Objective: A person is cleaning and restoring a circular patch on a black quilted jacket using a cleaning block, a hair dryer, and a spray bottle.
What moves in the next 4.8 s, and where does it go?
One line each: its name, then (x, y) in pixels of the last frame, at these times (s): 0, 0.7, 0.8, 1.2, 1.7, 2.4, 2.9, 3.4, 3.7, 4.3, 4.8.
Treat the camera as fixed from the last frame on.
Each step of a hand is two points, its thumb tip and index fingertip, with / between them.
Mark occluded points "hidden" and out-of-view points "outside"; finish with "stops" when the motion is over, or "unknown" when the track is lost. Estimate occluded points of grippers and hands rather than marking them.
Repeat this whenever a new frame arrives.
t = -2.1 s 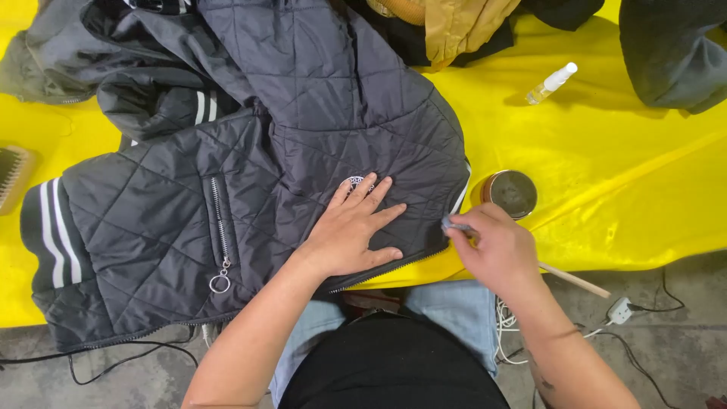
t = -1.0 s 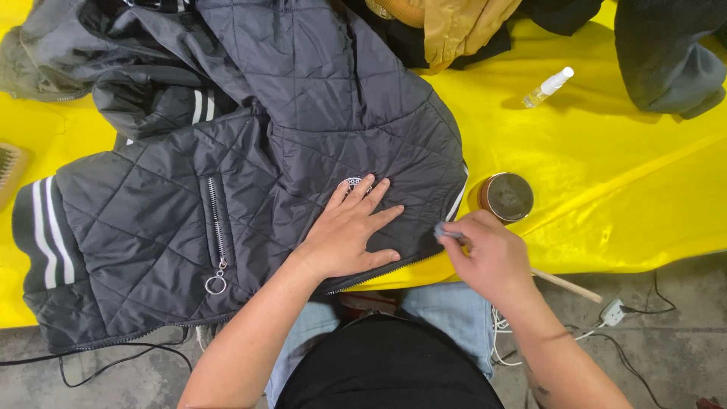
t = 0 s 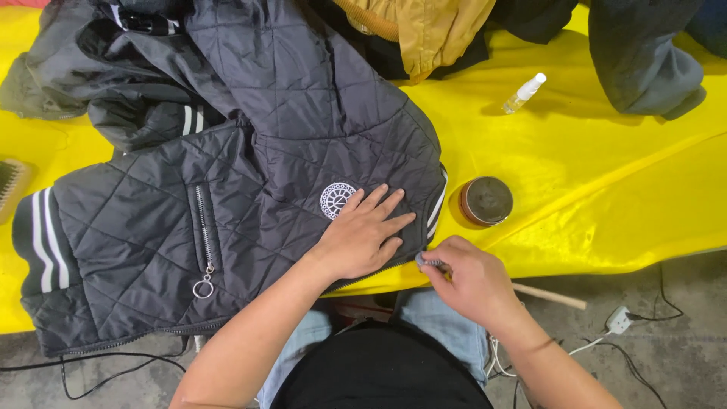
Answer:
wooden-handled brush with round grey head: (502, 284) (502, 247) (498, 258) (501, 245) (502, 249) (492, 277) (490, 278) (491, 259) (490, 268) (501, 276) (499, 285)
right hand: (425, 264)/(422, 259) (428, 222)/(429, 208) (423, 235)/(422, 224) (428, 219)/(427, 207) (427, 224)/(427, 215) (417, 258)/(416, 246) (416, 259)/(416, 248) (424, 232)/(419, 219) (422, 246)/(417, 230) (425, 255)/(417, 240) (419, 269)/(412, 259)

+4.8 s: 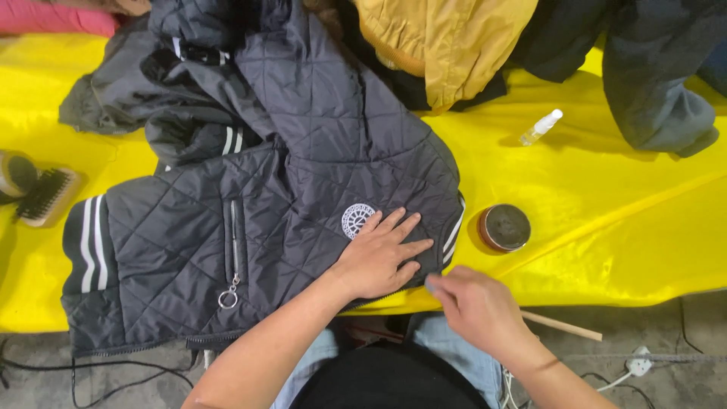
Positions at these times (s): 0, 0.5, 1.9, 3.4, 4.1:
wooden-handled brush with round grey head: (516, 311) (512, 319) (514, 297) (504, 283) (500, 301)
left hand: (418, 266)/(432, 240) (415, 266)/(427, 244) (409, 255)/(420, 236) (417, 234)/(429, 225) (413, 223)/(428, 214)
right hand: (435, 291)/(428, 281) (431, 298)/(423, 288) (440, 267)/(434, 254) (429, 258)/(425, 249) (429, 295)/(422, 285)

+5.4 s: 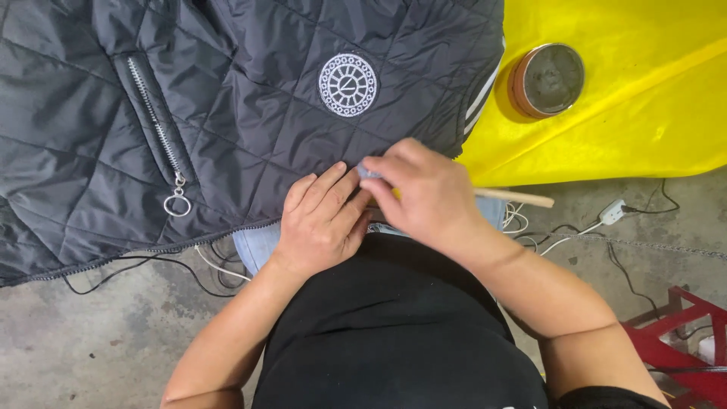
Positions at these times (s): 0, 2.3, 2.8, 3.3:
wooden-handled brush with round grey head: (458, 189) outside stops
black and gold hair dryer: hidden outside outside (663, 2)
left hand: (373, 208)/(371, 191) outside (313, 196)/(250, 143) (468, 239)/(450, 173)

